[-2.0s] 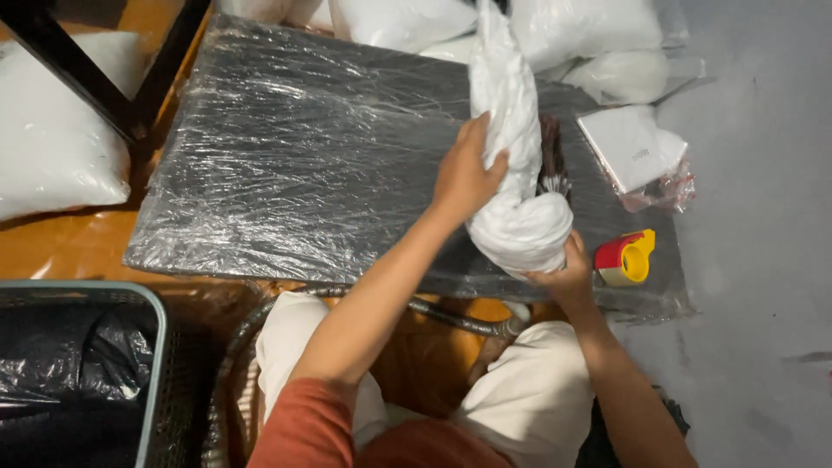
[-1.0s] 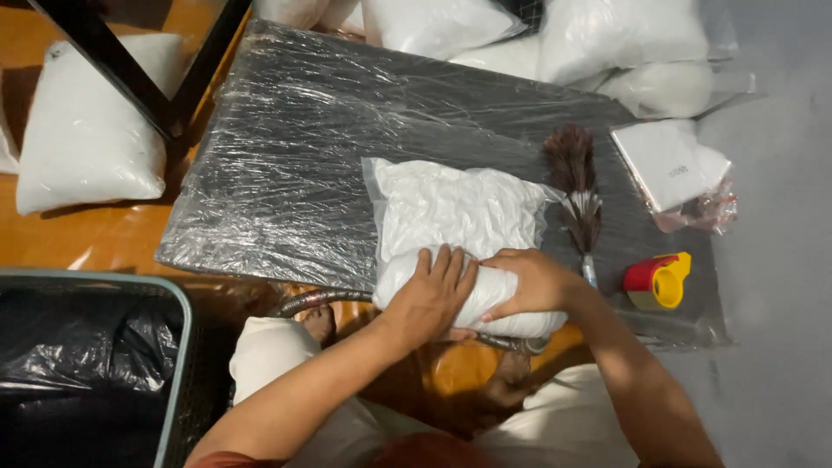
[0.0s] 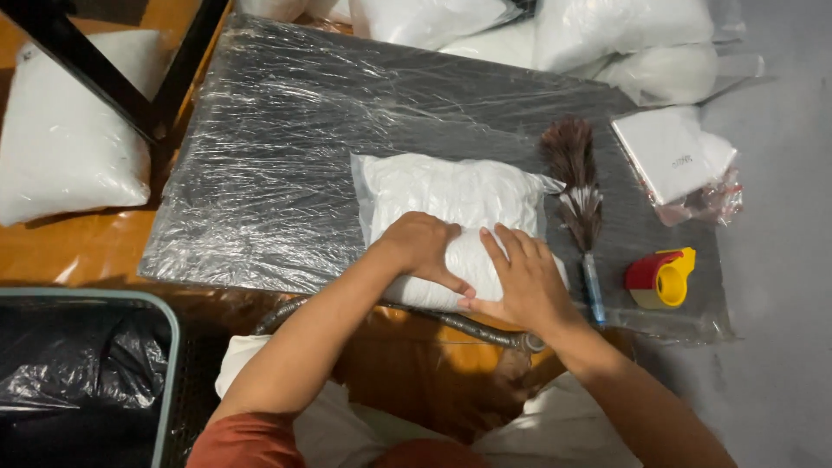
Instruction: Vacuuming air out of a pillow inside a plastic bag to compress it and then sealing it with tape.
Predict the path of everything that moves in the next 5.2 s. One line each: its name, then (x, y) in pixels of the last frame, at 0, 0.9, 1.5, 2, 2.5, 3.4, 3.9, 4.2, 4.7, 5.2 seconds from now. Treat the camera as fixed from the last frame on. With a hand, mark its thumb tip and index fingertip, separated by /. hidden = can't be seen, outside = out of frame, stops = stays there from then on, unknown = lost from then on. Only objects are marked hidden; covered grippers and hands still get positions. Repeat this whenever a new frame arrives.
white pillow in clear plastic bag: (458, 231) (464, 230) (476, 244) (466, 239) (469, 237) (460, 243) (462, 276) (473, 258) (475, 259) (475, 265)
left hand: (472, 296)/(454, 236) (463, 286)/(461, 202) (460, 287)/(453, 202) (456, 281)/(447, 212) (467, 238)/(446, 203) (453, 285)/(441, 220) (450, 335)/(452, 256) (459, 338)/(485, 238) (451, 324)/(457, 243) (443, 320)/(455, 257)
right hand: (464, 307)/(481, 226) (480, 242)/(491, 197) (539, 232)/(558, 219) (474, 229)/(488, 203) (454, 168)/(474, 167) (449, 194)/(465, 206) (455, 323)/(474, 242) (477, 325)/(477, 255) (482, 319)/(479, 260) (479, 267)/(482, 225)

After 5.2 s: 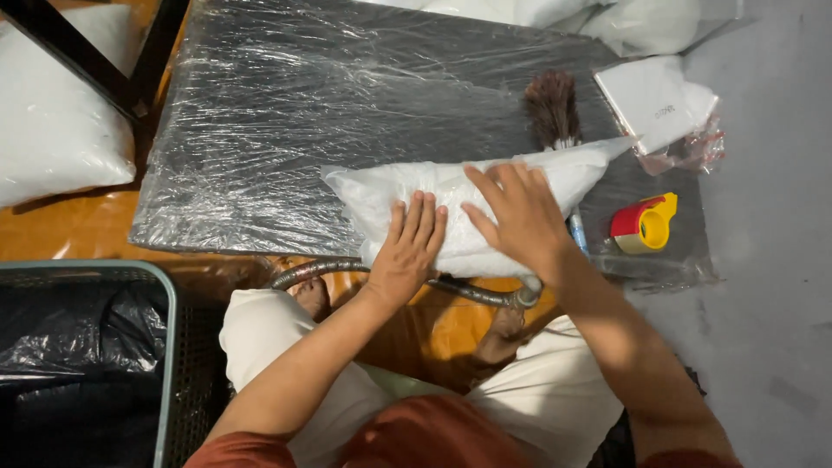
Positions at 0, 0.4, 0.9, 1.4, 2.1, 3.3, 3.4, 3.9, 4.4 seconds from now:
right hand: (465, 213)/(466, 172) (458, 214)/(453, 193) (454, 196)/(461, 188) (445, 169)/(451, 165) (444, 158)/(447, 161) (449, 172)/(452, 169) (450, 163)/(452, 165) (473, 173)/(478, 172) (454, 164)/(449, 163)

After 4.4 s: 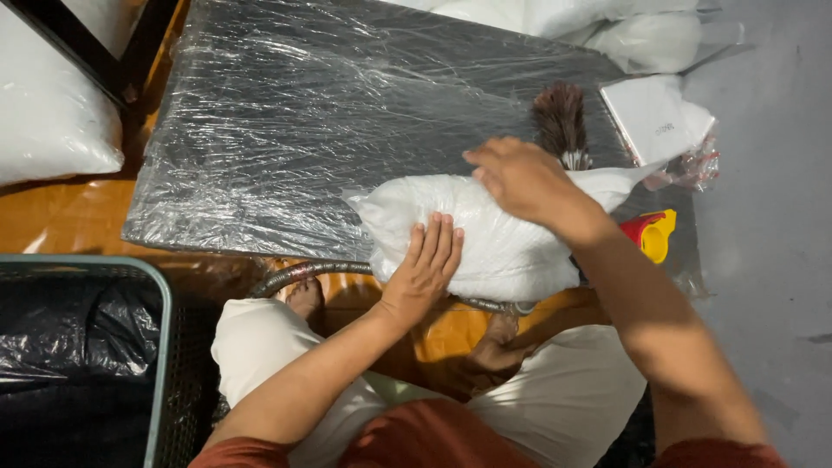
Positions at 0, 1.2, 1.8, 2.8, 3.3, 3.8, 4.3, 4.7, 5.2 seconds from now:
red and yellow tape dispenser: (653, 235) (653, 235) (653, 235) (649, 238) (705, 225) (541, 151) (483, 165) (478, 169) (484, 183)
left hand: (447, 275)/(458, 229) (439, 293)/(467, 219) (450, 285)/(489, 227) (449, 292)/(484, 228) (450, 262)/(481, 227) (454, 265)/(475, 230) (457, 263)/(470, 224) (451, 258)/(454, 217) (460, 268)/(461, 213)
right hand: (479, 177)/(472, 174) (489, 292)/(495, 221) (496, 300)/(512, 221) (621, 243)/(649, 247) (708, 227)/(707, 230) (579, 115)/(554, 116) (484, 127)/(473, 154) (477, 137)/(461, 158) (457, 160)/(464, 180)

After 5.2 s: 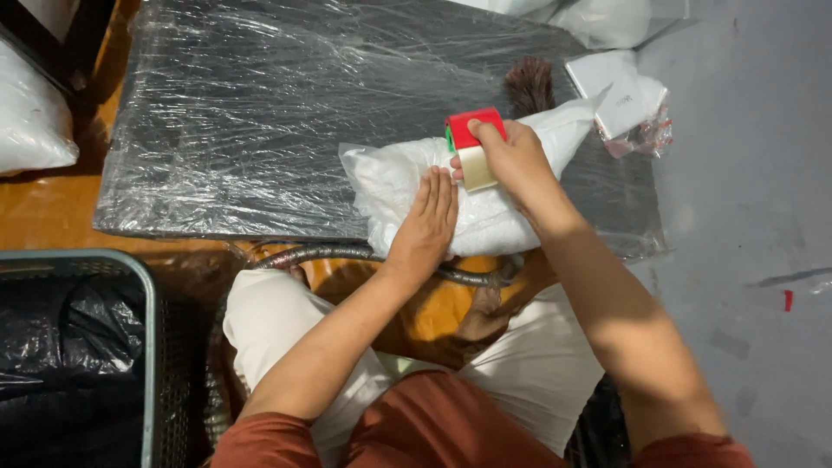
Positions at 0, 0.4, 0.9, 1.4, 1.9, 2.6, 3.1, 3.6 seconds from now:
white pillow in clear plastic bag: (462, 192) (459, 180) (464, 163) (465, 180) (463, 186) (467, 185) (463, 186) (467, 193)
red and yellow tape dispenser: (476, 146) (483, 176) (496, 283) (478, 308) (473, 310) (475, 304) (534, 325) (620, 205)
left hand: (451, 235)/(451, 179) (455, 222)/(451, 172) (447, 234)/(444, 151) (444, 251)/(447, 169) (470, 268)/(446, 176) (467, 258)/(449, 181) stops
right hand: (455, 120)/(459, 141) (473, 180)/(481, 192) (493, 314)/(492, 302) (476, 328)/(474, 324) (467, 332)/(468, 325) (467, 308)/(465, 310) (544, 327)/(543, 321) (608, 210)/(621, 214)

